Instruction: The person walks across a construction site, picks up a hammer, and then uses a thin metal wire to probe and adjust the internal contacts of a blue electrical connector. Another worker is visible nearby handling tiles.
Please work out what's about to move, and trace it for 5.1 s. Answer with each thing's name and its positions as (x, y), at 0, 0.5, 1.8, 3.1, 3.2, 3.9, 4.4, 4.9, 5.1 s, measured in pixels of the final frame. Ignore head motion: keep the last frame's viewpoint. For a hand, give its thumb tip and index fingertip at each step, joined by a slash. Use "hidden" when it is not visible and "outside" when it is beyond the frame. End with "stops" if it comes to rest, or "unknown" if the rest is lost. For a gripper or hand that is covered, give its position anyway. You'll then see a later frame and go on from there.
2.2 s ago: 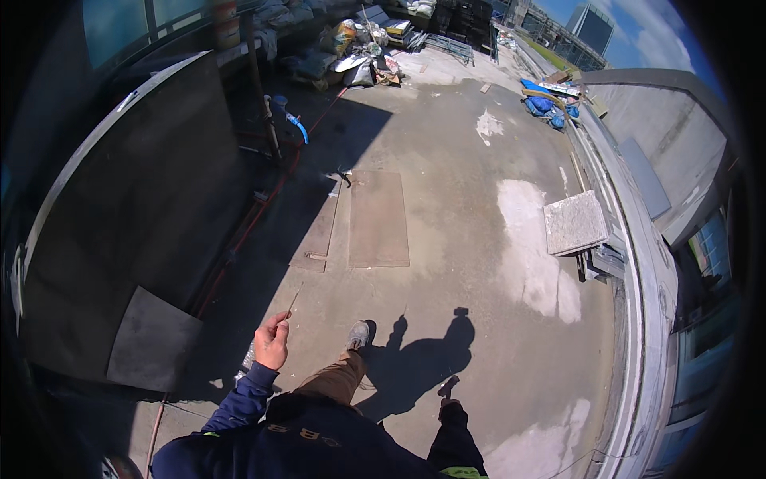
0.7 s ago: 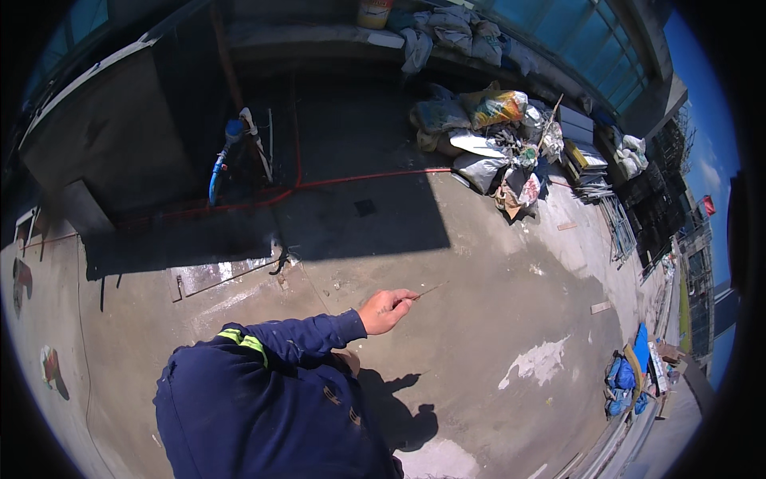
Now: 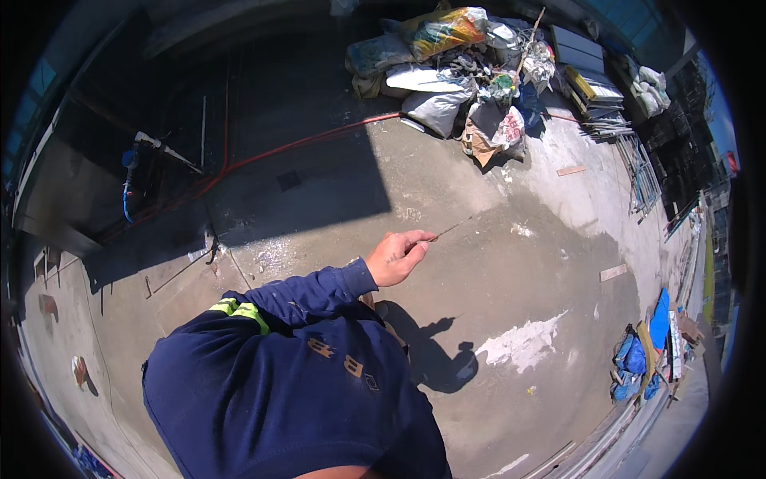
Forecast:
thin bent metal wire: (436, 237) (501, 146) (597, 115) (515, 175) (514, 174) (511, 170) (512, 177) (518, 171) (518, 170)
hammer with rebar handle: hidden (514, 307) (611, 203) (488, 144) (474, 143) (461, 184) (456, 145) (481, 170) (466, 163)
left hand: (424, 248)/(430, 241) (499, 151)/(496, 151) (598, 117)/(595, 117) (519, 174)/(515, 176) (518, 170)/(512, 172) (517, 170)/(510, 170) (518, 176)/(510, 178) (522, 169)/(515, 169) (524, 170)/(519, 172)
right hand: (425, 367)/(421, 372) (509, 312)/(505, 320) (609, 204)/(612, 206) (495, 148)/(500, 153) (478, 145)/(481, 152) (468, 190)/(472, 191) (460, 158)/(461, 160) (485, 173)/(491, 175) (467, 170)/(472, 170)

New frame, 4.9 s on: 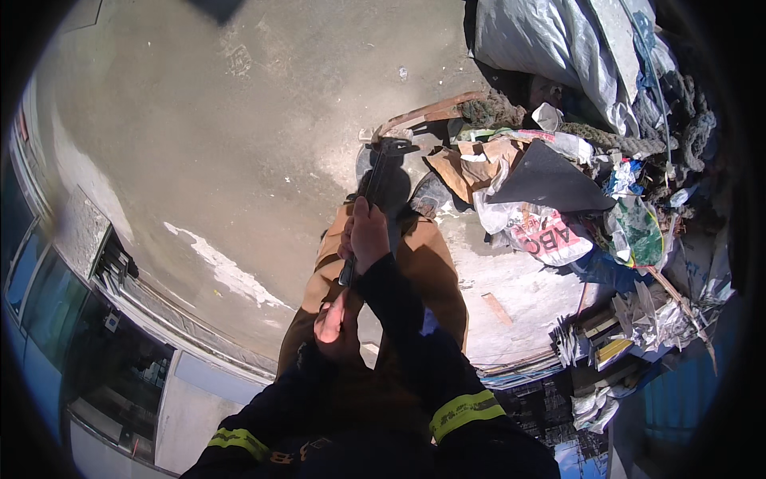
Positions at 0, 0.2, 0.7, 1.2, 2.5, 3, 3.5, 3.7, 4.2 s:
thin bent metal wire: (340, 297) (356, 291) (366, 291) (403, 124) (415, 90) (419, 89) (413, 98) stops
hammer with rebar handle: (376, 174) (431, 127) (457, 142) (441, 169) (446, 130) (440, 122) (445, 148) (439, 139) (433, 140)
rusty metal hook tied to a rope: (419, 116) (443, 96) stops
left hand: (349, 307)/(347, 287) (354, 311)/(350, 295) (365, 312)/(362, 295) (401, 125)/(394, 126) (413, 85)/(400, 78) (412, 89)/(409, 81) (405, 97)/(397, 90) (405, 94)/(400, 86) (401, 90)/(398, 83)
right hand: (366, 186)/(359, 204) (415, 131)/(413, 144) (439, 168)/(436, 179) (425, 193)/(423, 202) (424, 149)/(419, 156) (415, 138)/(412, 146) (418, 160)/(404, 163) (415, 151)/(401, 156) (408, 142)/(391, 145)

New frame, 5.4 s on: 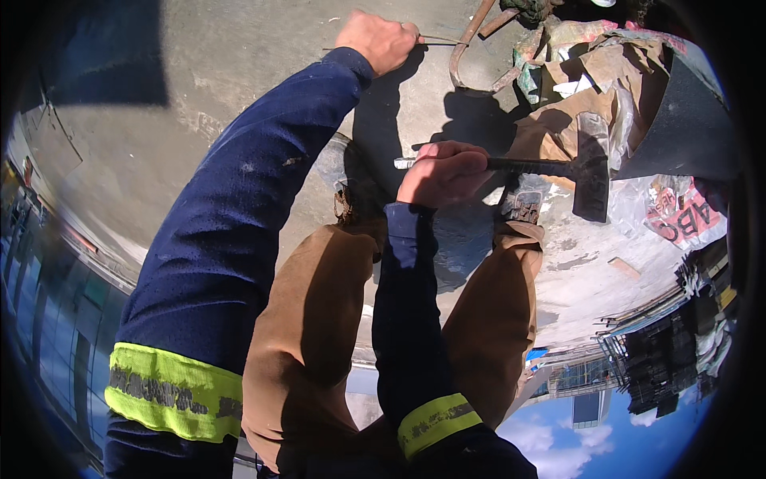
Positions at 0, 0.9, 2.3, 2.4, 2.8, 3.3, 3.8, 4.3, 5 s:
thin bent metal wire: (427, 41) (419, 34) (422, 30) (414, 27) (400, 22) (345, 95) (408, 219) (376, 300) (412, 102)
hammer with rebar handle: (545, 168) (480, 89) (569, 144) (606, 224) (461, 97) (510, 165) (544, 191) (554, 230) (530, 224)
left hand: (402, 39)/(395, 33) (402, 29)/(397, 27) (390, 28)/(391, 18) (396, 22)/(392, 18) (382, 26)/(375, 19) (347, 104)/(337, 135) (399, 251)/(414, 270) (375, 330)/(390, 299) (414, 111)/(413, 113)
right hand: (479, 146)/(453, 144) (438, 113)/(422, 130) (503, 145)/(470, 147) (524, 166)/(486, 156) (434, 131)/(421, 145) (483, 199)/(462, 210) (520, 233)/(501, 244) (534, 266)/(512, 280) (517, 272)/(505, 280)

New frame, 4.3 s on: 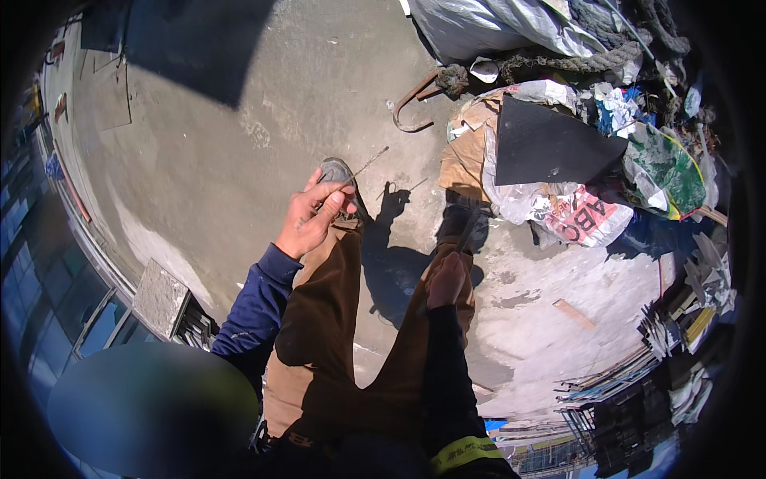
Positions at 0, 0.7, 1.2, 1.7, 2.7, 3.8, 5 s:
thin bent metal wire: (345, 183) (385, 141) (379, 126) (350, 114) (387, 108) (392, 126) (384, 126)
hammer with rebar handle: (468, 229) (453, 228) (446, 214) (481, 126) (473, 148) (428, 127) (407, 139)
left hand: (342, 190)/(350, 192) (384, 145)/(385, 149) (374, 128)/(376, 135) (344, 116)/(348, 126) (380, 108)/(377, 115) (387, 128)/(387, 141) (377, 126)/(374, 133)
right hand: (453, 253)/(438, 263) (442, 259)/(435, 269) (437, 247)/(430, 261) (468, 173)/(459, 196) (466, 184)/(462, 198) (420, 153)/(423, 167) (392, 157)/(397, 164)

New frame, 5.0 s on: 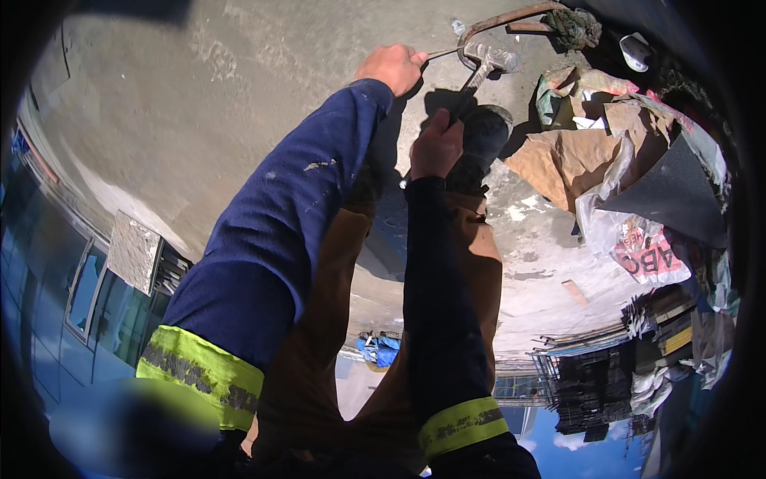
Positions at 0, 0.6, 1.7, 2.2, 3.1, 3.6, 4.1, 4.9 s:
thin bent metal wire: (432, 56) (431, 52) (411, 41) (419, 44) hidden hidden outside (594, 355)
hammer with rebar handle: (472, 86) (461, 93) (452, 77) (449, 77) (631, 303) (630, 323) (450, 375) (429, 365)
left hand: (422, 54)/(412, 63) (422, 46)/(409, 56) (406, 37)/(387, 42) (412, 40)/(391, 43) unknown
right hand: (446, 111)/(447, 120) (431, 122)/(434, 129) (426, 103)/(418, 111) (442, 115)/(428, 125) (558, 358)/(536, 340) (576, 365)/(567, 351) (427, 378)/(430, 370) (413, 365)/(413, 361)

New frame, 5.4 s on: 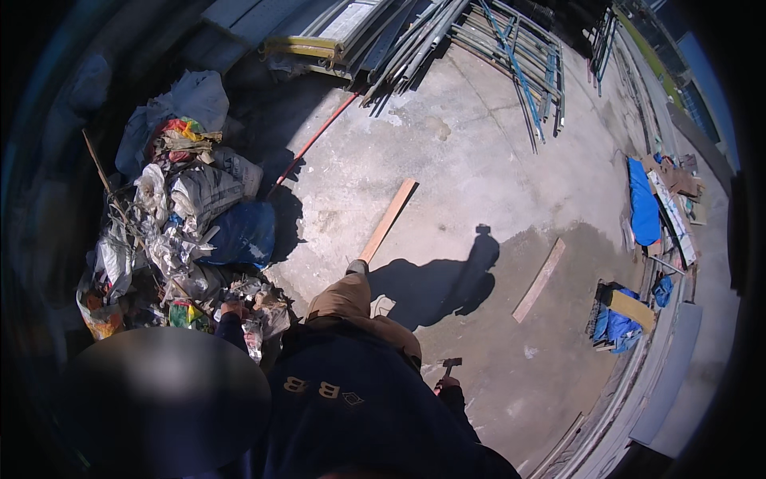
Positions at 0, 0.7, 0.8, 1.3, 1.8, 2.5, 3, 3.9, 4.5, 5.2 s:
thin bent metal wire: (251, 307) (331, 125) (312, 147) (355, 90) (342, 76) (333, 70) (336, 72) (337, 67) (336, 67) (338, 45)
hammer with rebar handle: (449, 369) (499, 229) (512, 206) (514, 107) (458, 46) (401, 42) (378, 35) (327, 42) outside (348, 22)
left hand: (242, 300)/(246, 304) (336, 126)/(334, 125) (314, 148)/(310, 148) (356, 92)/(357, 96) (346, 74)/(345, 79) (337, 69)/(336, 72) (339, 71)/(338, 73) (340, 66)/(340, 69) (339, 67)/(338, 70) (341, 47)/(341, 46)
right hand: (442, 373)/(444, 377) (498, 235)/(500, 235) (507, 213)/(510, 214) (515, 110)/(519, 112) (462, 50)/(470, 53) (417, 42)/(423, 41) (390, 33)/(399, 36) (342, 41)/(347, 42) (332, 17)/(336, 21) (366, 25)/(370, 28)

